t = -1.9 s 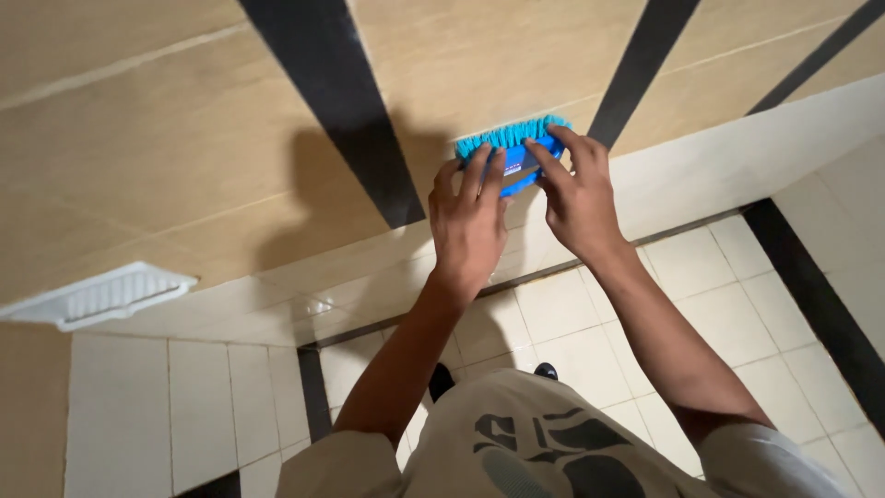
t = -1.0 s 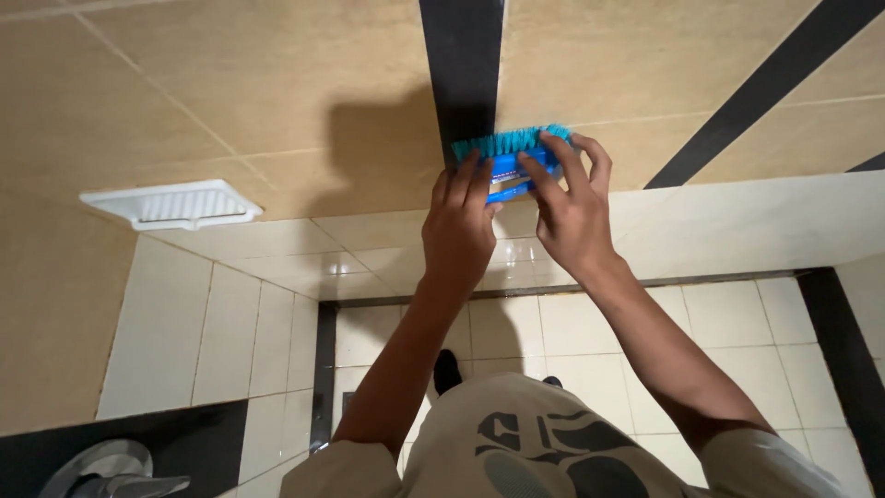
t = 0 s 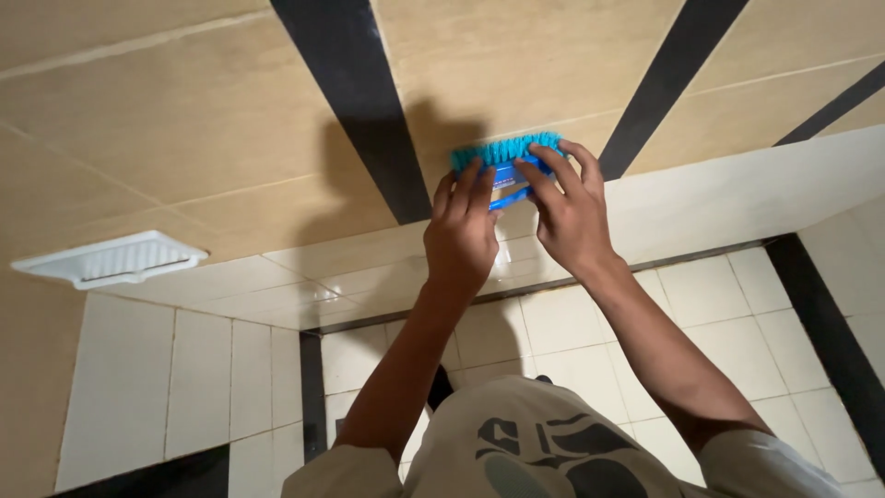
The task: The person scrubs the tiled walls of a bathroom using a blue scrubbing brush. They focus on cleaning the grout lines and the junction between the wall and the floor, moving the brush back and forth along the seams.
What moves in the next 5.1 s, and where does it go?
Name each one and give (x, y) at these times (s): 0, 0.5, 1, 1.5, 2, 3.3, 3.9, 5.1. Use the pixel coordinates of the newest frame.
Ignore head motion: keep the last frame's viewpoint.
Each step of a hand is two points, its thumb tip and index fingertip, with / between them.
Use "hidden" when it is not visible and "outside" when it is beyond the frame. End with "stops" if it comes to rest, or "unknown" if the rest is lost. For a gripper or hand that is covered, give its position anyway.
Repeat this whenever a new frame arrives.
blue scrubbing brush with turquoise bristles: (509, 170) (529, 166) (523, 168) (484, 175) (447, 183) (505, 177) (509, 178) (411, 201)
left hand: (491, 213)/(488, 171) (514, 209)/(511, 168) (511, 208)/(506, 169) (473, 217)/(465, 177) (439, 225)/(427, 185) (497, 216)/(488, 176) (502, 218)/(492, 176) (406, 239)/(392, 202)
right hand: (535, 192)/(519, 162) (556, 190)/(541, 159) (553, 193)/(534, 159) (513, 200)/(493, 169) (475, 205)/(451, 177) (535, 200)/(514, 170) (539, 200)/(518, 170) (444, 219)/(415, 195)

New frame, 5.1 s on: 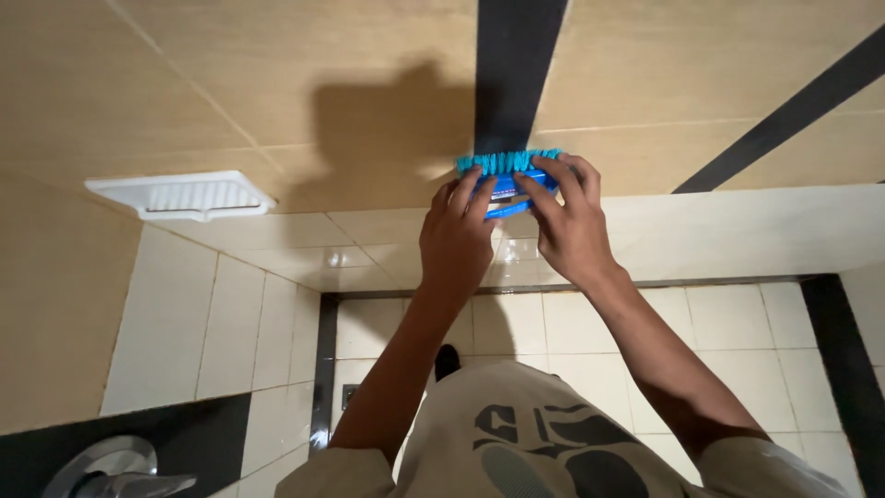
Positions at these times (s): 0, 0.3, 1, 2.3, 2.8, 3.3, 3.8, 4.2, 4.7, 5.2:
blue scrubbing brush with turquoise bristles: (509, 183) (490, 183) (468, 183) (593, 177) (618, 178) (590, 182) (534, 184) (487, 185) (486, 182) (548, 176)
left hand: (492, 221)/(490, 181) (475, 222)/(470, 181) (453, 229)/(447, 183) (574, 223)/(576, 178) (598, 222)/(601, 178) (571, 223)/(571, 178) (519, 225)/(514, 180) (476, 227)/(463, 181) (472, 225)/(465, 178) (533, 220)/(531, 173)
right hand: (537, 207)/(518, 176) (520, 208)/(500, 177) (498, 212)/(484, 175) (621, 209)/(614, 168) (643, 208)/(644, 167) (617, 211)/(610, 171) (565, 213)/(551, 173) (518, 214)/(502, 174) (518, 211)/(502, 173) (577, 207)/(567, 167)

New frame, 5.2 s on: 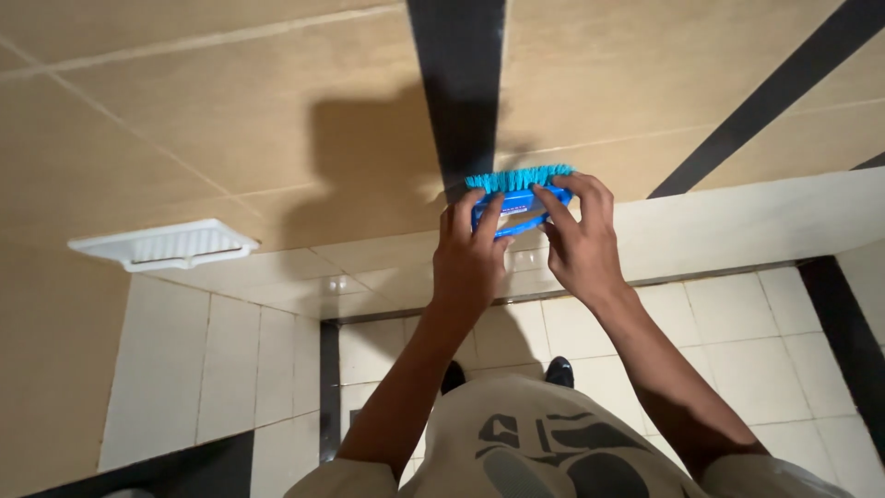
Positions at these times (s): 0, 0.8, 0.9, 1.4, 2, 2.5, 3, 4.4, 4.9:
blue scrubbing brush with turquoise bristles: (519, 198) (602, 189) (608, 187) (607, 190) (561, 196) (504, 203) (470, 209) (528, 161) (529, 167)
left hand: (509, 241)/(501, 197) (590, 233)/(584, 189) (595, 232)/(589, 189) (596, 233)/(591, 188) (550, 239)/(543, 194) (499, 244)/(484, 202) (460, 251)/(438, 208) (535, 212)/(499, 164) (535, 216)/(500, 168)
right hand: (551, 225)/(535, 188) (624, 215)/(623, 179) (631, 215)/(630, 179) (632, 218)/(627, 179) (590, 223)/(578, 185) (538, 228)/(518, 194) (494, 228)/(532, 179) (537, 198)/(553, 149) (537, 203)/(554, 155)

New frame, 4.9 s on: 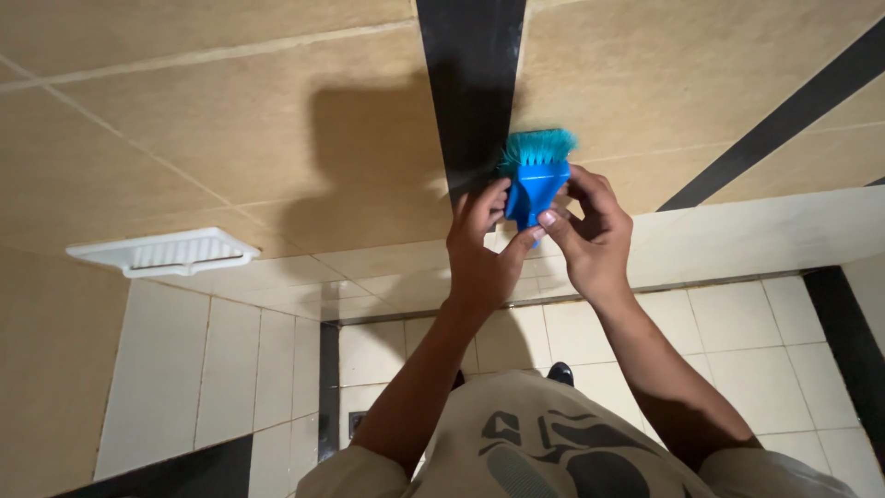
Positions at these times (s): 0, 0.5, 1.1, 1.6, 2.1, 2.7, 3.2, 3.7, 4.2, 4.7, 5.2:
blue scrubbing brush with turquoise bristles: (535, 180) (528, 197) (523, 204) (532, 204) (565, 201) (611, 199) (609, 200) (539, 207) (467, 214) (443, 223) (443, 237)
left hand: (540, 230)/(506, 180) (531, 240)/(502, 196) (521, 255)/(487, 220) (519, 251)/(497, 218) (549, 244)/(539, 215) (594, 240)/(593, 209) (596, 242)/(592, 209) (530, 248)/(519, 210) (463, 254)/(446, 218) (438, 261)/(422, 222) (438, 271)/(426, 234)
right hand: (542, 216)/(562, 169) (535, 227)/(550, 186) (533, 232)/(564, 190) (553, 226)/(573, 192) (588, 225)/(598, 195) (613, 233)/(638, 188) (609, 233)/(632, 191) (548, 237)/(558, 198) (479, 245)/(485, 206) (456, 253)/(456, 213) (457, 264)/(455, 226)

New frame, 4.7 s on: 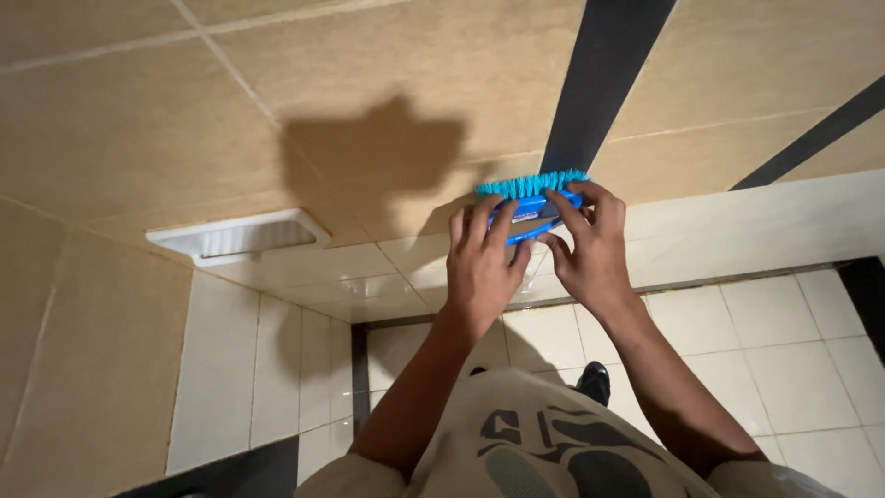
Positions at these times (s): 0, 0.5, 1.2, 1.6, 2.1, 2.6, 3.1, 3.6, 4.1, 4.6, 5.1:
blue scrubbing brush with turquoise bristles: (532, 205) (524, 221) (525, 208) (524, 207) (528, 213) (528, 219) (525, 219) (524, 202) (522, 208) (518, 219) (510, 223)
left hand: (526, 243)/(513, 203) (520, 256)/(509, 218) (518, 246)/(500, 206) (520, 244)/(494, 205) (523, 251)/(499, 214) (526, 254)/(505, 215) (525, 253)/(501, 216) (524, 237)/(496, 201) (522, 242)/(496, 207) (517, 250)/(493, 217) (509, 248)/(487, 221)
right hand: (540, 236)/(548, 193) (536, 250)/(538, 209) (535, 236)/(531, 204) (535, 234)/(565, 185) (534, 243)/(571, 196) (534, 251)/(567, 211) (532, 247)/(549, 209) (535, 228)/(548, 192) (532, 234)/(547, 197) (530, 243)/(541, 208) (520, 244)/(528, 212)

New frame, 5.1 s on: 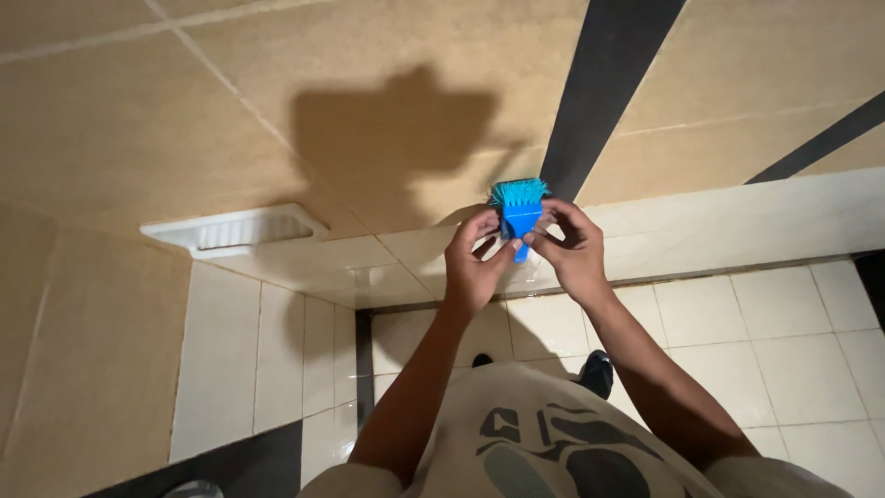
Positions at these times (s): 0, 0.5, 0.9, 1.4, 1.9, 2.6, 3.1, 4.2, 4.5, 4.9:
blue scrubbing brush with turquoise bristles: (520, 216) (524, 207) (529, 205) (518, 199) (507, 207) (526, 204) (593, 192) (727, 183) (736, 182) (725, 184)
left hand: (517, 242)/(496, 213) (519, 236)/(498, 205) (523, 233)/(502, 198) (516, 245)/(472, 212) (493, 251)/(452, 225) (506, 246)/(462, 208) (570, 234)/(525, 193) (701, 224)/(660, 180) (712, 222)/(673, 179) (699, 225)/(658, 183)
right hand: (530, 238)/(539, 205) (533, 230)/(544, 195) (539, 226)/(555, 191) (534, 212)/(553, 181) (538, 217)/(581, 189) (562, 218)/(583, 188) (609, 219)/(657, 171) (728, 216)/(797, 164) (738, 213)/(802, 165) (728, 214)/(789, 165)

